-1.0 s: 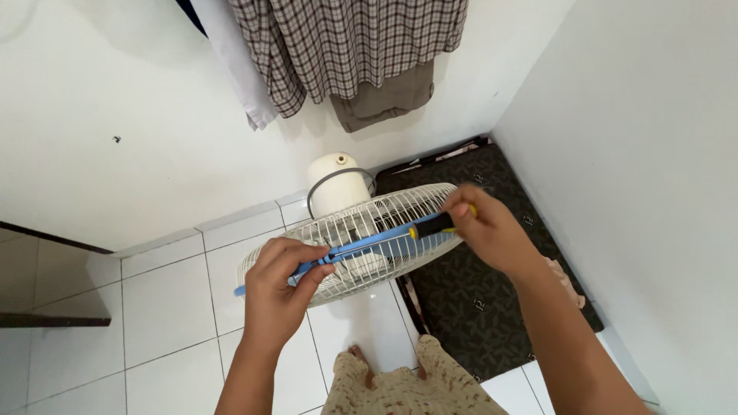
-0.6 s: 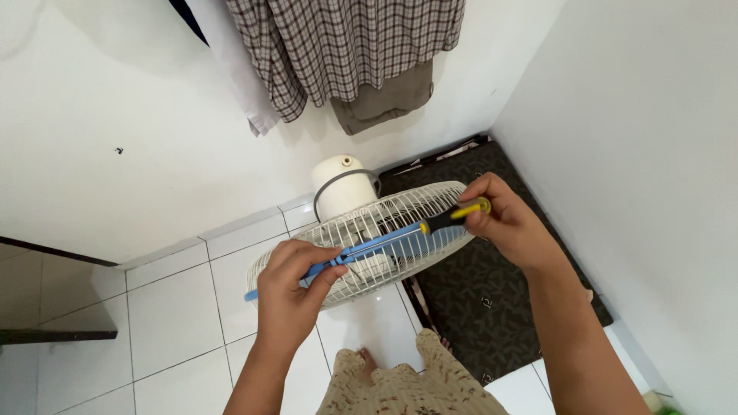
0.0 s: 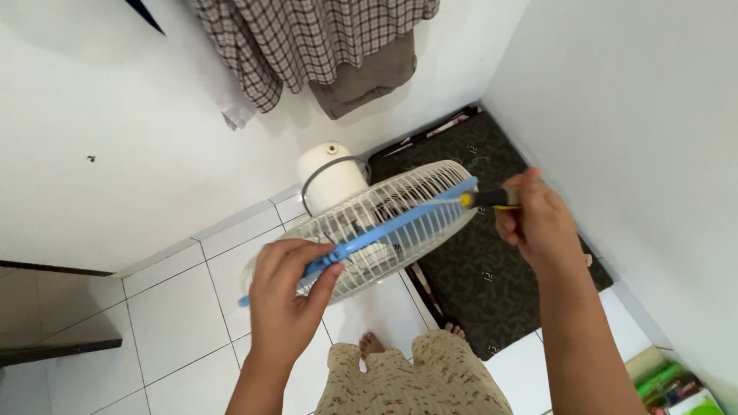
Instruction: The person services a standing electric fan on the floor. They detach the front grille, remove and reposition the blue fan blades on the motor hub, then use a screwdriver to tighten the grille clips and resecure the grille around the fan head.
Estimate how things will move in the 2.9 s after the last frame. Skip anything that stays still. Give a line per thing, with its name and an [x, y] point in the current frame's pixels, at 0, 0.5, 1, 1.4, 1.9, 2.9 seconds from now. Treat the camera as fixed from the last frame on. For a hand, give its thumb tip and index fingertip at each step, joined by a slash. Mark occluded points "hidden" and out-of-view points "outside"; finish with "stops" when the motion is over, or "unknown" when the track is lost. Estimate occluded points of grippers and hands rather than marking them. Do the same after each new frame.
screwdriver with black and yellow handle: [468, 201] [524, 260] [508, 312] [493, 281] [496, 270] [496, 270]
left hand: [341, 267]/[328, 247] [502, 322]/[500, 309] [493, 312]/[489, 312] [479, 300]/[478, 301] [478, 301]/[479, 303] [307, 302]/[297, 283]
right hand: [538, 171]/[506, 192] [532, 293]/[520, 283] [498, 319]/[505, 321] [484, 287]/[490, 290] [486, 280]/[481, 290] [405, 232]/[405, 187]

